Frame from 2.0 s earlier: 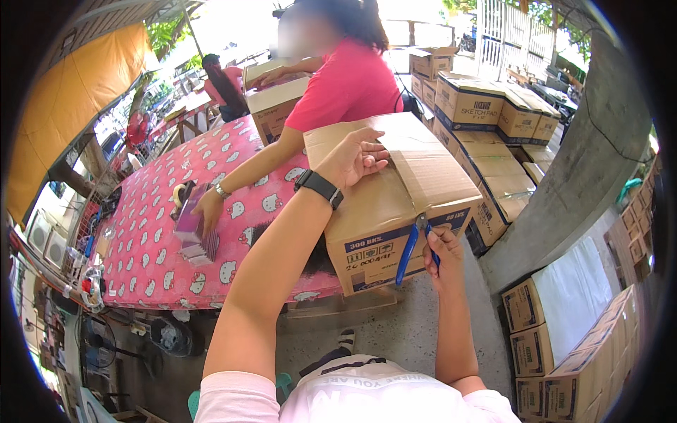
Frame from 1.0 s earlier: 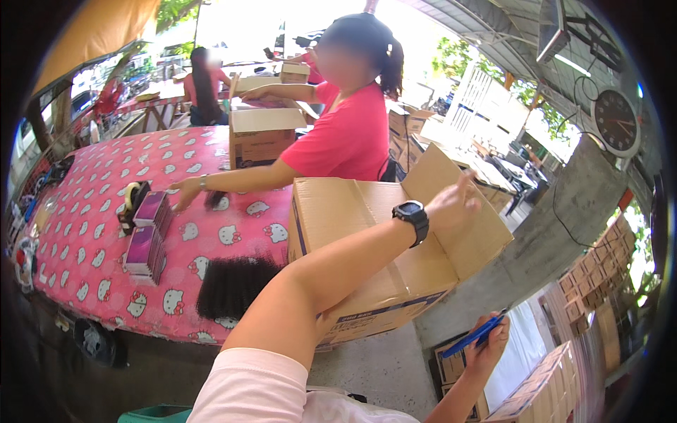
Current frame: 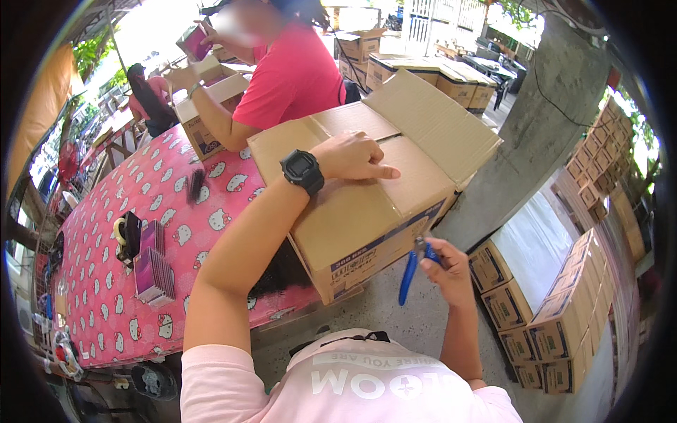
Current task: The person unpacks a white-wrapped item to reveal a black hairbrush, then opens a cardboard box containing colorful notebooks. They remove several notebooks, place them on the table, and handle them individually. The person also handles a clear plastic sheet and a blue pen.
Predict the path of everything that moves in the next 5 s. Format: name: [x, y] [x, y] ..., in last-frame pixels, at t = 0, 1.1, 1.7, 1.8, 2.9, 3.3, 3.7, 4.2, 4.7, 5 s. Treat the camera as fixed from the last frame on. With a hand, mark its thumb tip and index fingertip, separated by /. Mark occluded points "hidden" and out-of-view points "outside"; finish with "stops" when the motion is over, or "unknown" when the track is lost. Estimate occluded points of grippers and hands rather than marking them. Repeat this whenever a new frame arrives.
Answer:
cardboard box of notebooks: [360, 196] [354, 190] [349, 192] [347, 192] [350, 199] [345, 195] [345, 198] [369, 200] stops
blue-handled cutting pliers: [418, 262] [446, 240] [340, 81] [332, 80] [342, 82] [430, 109] [451, 94] [472, 273] [475, 287] [472, 280]
left hand: [398, 173]/[358, 167] [372, 128]/[355, 142] [399, 156]/[381, 164] [398, 153]/[380, 163] [292, 136]/[279, 156] [272, 242]/[255, 220] [257, 231]/[252, 210] [302, 160]/[296, 152] [331, 128]/[334, 121] [345, 143]/[340, 123]
right hand: [424, 259]/[420, 242] [447, 227]/[447, 219] [338, 98]/[346, 99] [334, 97]/[343, 98] [342, 89]/[347, 88] [386, 124]/[387, 118] [404, 123]/[411, 127] [436, 283]/[431, 265] [429, 282]/[427, 270] [433, 273]/[431, 268]

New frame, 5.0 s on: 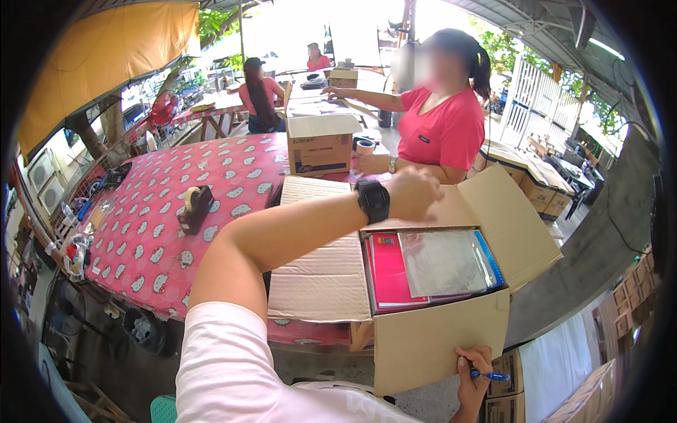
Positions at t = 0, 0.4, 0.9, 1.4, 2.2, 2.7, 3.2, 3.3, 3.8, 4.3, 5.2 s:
cardboard box of notebooks: [428, 275] [430, 260] [428, 262] [422, 256] [437, 263] [407, 267] stops
blue-handled cutting pliers: [489, 374] [488, 372] [487, 371] [485, 371] [483, 381] [287, 388] [235, 279] [245, 266] [233, 265] stops
bundle of clear plastic sheets: [444, 262] [444, 262] [440, 244] [442, 244] [308, 222] [149, 289] [135, 313] [136, 308] [176, 266] [191, 249] [205, 256]
left hand: [431, 219]/[433, 200] [403, 149]/[405, 145] [403, 210]/[388, 198] [416, 242]/[396, 209] [270, 188]/[266, 159] [145, 303]/[149, 294] [118, 329]/[129, 322] [116, 322]/[127, 313] [160, 276]/[161, 276] [173, 244]/[173, 257] [182, 235]/[182, 247]
right hand: [459, 357]/[459, 353] [458, 355]/[458, 353] [461, 355]/[459, 353] [456, 354]/[455, 349] [466, 369]/[466, 359] [269, 390]/[268, 380] [235, 286]/[243, 282] [241, 276]/[249, 270] [196, 258]/[197, 259] [204, 251]/[204, 256] [220, 259]/[223, 265]

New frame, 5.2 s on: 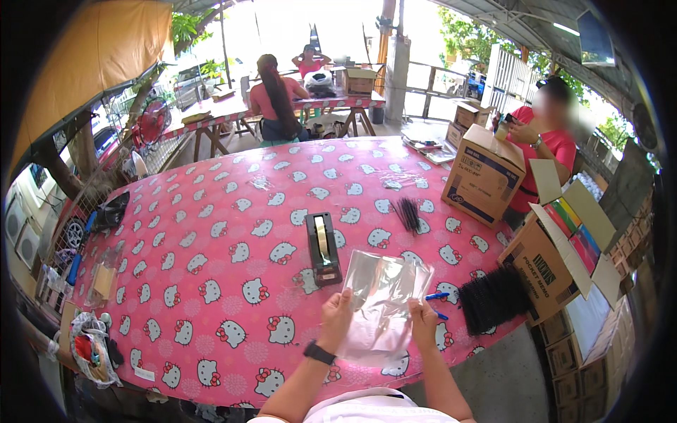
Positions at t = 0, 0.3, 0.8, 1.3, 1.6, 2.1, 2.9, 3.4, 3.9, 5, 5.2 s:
bundle of clear plastic sheets: [383, 307] [369, 314] [375, 333] [355, 327] [355, 338] [360, 337] stops
left hand: [347, 293]/[350, 308] [342, 301]/[344, 309] [372, 331]/[363, 313] [294, 322]/[290, 314] [303, 332]/[298, 328] [356, 337]/[354, 323] [370, 340]/[368, 324] [370, 341]/[368, 325] [368, 341]/[365, 324] [375, 340]/[373, 324] [371, 345]/[371, 329]
right hand: [415, 302]/[410, 307] [403, 306]/[398, 300] [377, 318]/[378, 320] [419, 309]/[417, 313] [408, 319]/[413, 317] [414, 317]/[418, 316] [413, 332]/[427, 320] [416, 323]/[424, 322] [599, 311]/[597, 281] [414, 326]/[417, 327] [358, 343]/[359, 341]

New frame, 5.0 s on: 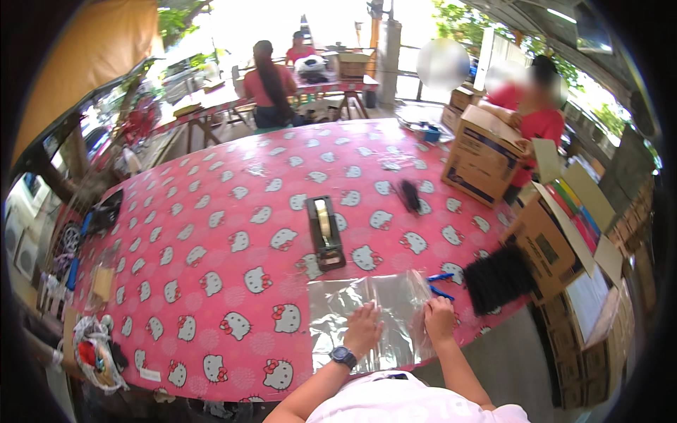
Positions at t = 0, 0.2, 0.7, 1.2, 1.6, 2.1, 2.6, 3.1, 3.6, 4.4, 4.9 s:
bundle of clear plastic sheets: [370, 320] [368, 318] [364, 320] [371, 320] [365, 322] [371, 320] [366, 321] [378, 309] [362, 316] [326, 322] [428, 274]
left hand: [380, 324]/[377, 308] [376, 329]/[375, 313] [376, 324]/[373, 308] [375, 330]/[371, 324] [377, 329]/[374, 310] [372, 336]/[374, 333] [370, 329]/[369, 317] [385, 317]/[372, 295] [377, 316]/[371, 294] [296, 318]/[302, 319] [324, 312]/[325, 309]
right hand: [418, 307]/[421, 308] [364, 328]/[365, 326] [402, 319]/[406, 315] [402, 321]/[405, 306] [400, 322]/[400, 313] [419, 319]/[425, 312] [425, 309]/[428, 318] [430, 304]/[439, 294] [410, 298]/[411, 288] [363, 313]/[370, 299] [468, 288]/[472, 286]

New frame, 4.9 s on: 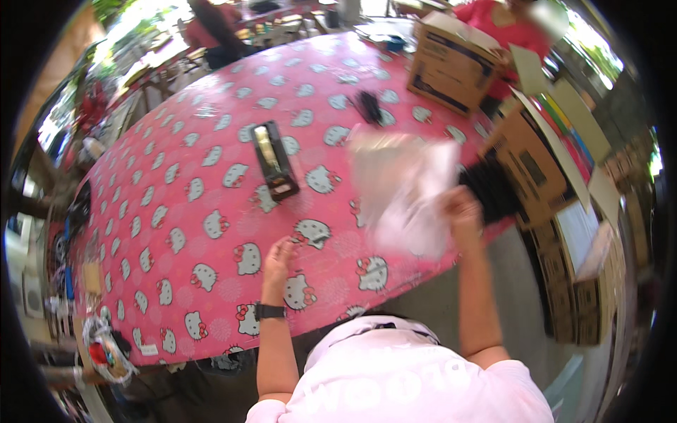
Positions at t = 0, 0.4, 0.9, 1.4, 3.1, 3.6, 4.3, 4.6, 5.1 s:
bundle of clear plastic sheets: [405, 192] [422, 314] [561, 283] [598, 350] [346, 114] stops
left hand: [290, 242]/[293, 238] [315, 207]/[327, 205] [323, 204]/[331, 201] [325, 203]/[329, 197] [358, 165]/[348, 145] [458, 72]/[454, 47] [557, 168]/[558, 152] [555, 145]/[555, 125] [558, 137]/[557, 119]
right hand: [446, 211]/[451, 209] [441, 307]/[443, 308] [510, 339]/[515, 324] [560, 329]/[568, 312] [470, 280]/[471, 271] [607, 218]/[610, 214] [597, 175]/[600, 170] [593, 165]/[595, 163] [589, 163]/[592, 161]

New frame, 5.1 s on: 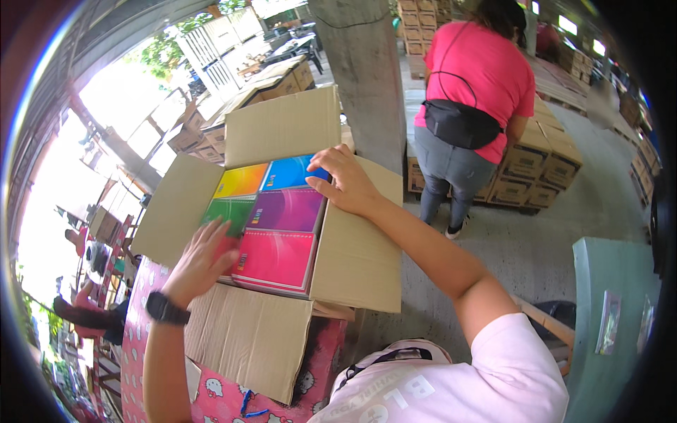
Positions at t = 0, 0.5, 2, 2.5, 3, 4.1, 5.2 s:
stack of purple spiral notebooks: [286, 209] [286, 209] [286, 209] [281, 214] [284, 218] [274, 205] [190, 403]
left hand: [234, 256]/[224, 223] [206, 240]/[195, 239] [275, 257]/[274, 238] [276, 252]/[275, 243] [278, 256]/[276, 246] [271, 245]/[271, 240] [185, 405]/[186, 373]
right hand: [311, 181]/[314, 169] [321, 175]/[320, 168] [301, 206]/[314, 191] [281, 217]/[308, 200] [281, 215]/[294, 216] [275, 197]/[272, 164] [310, 215]/[313, 205]

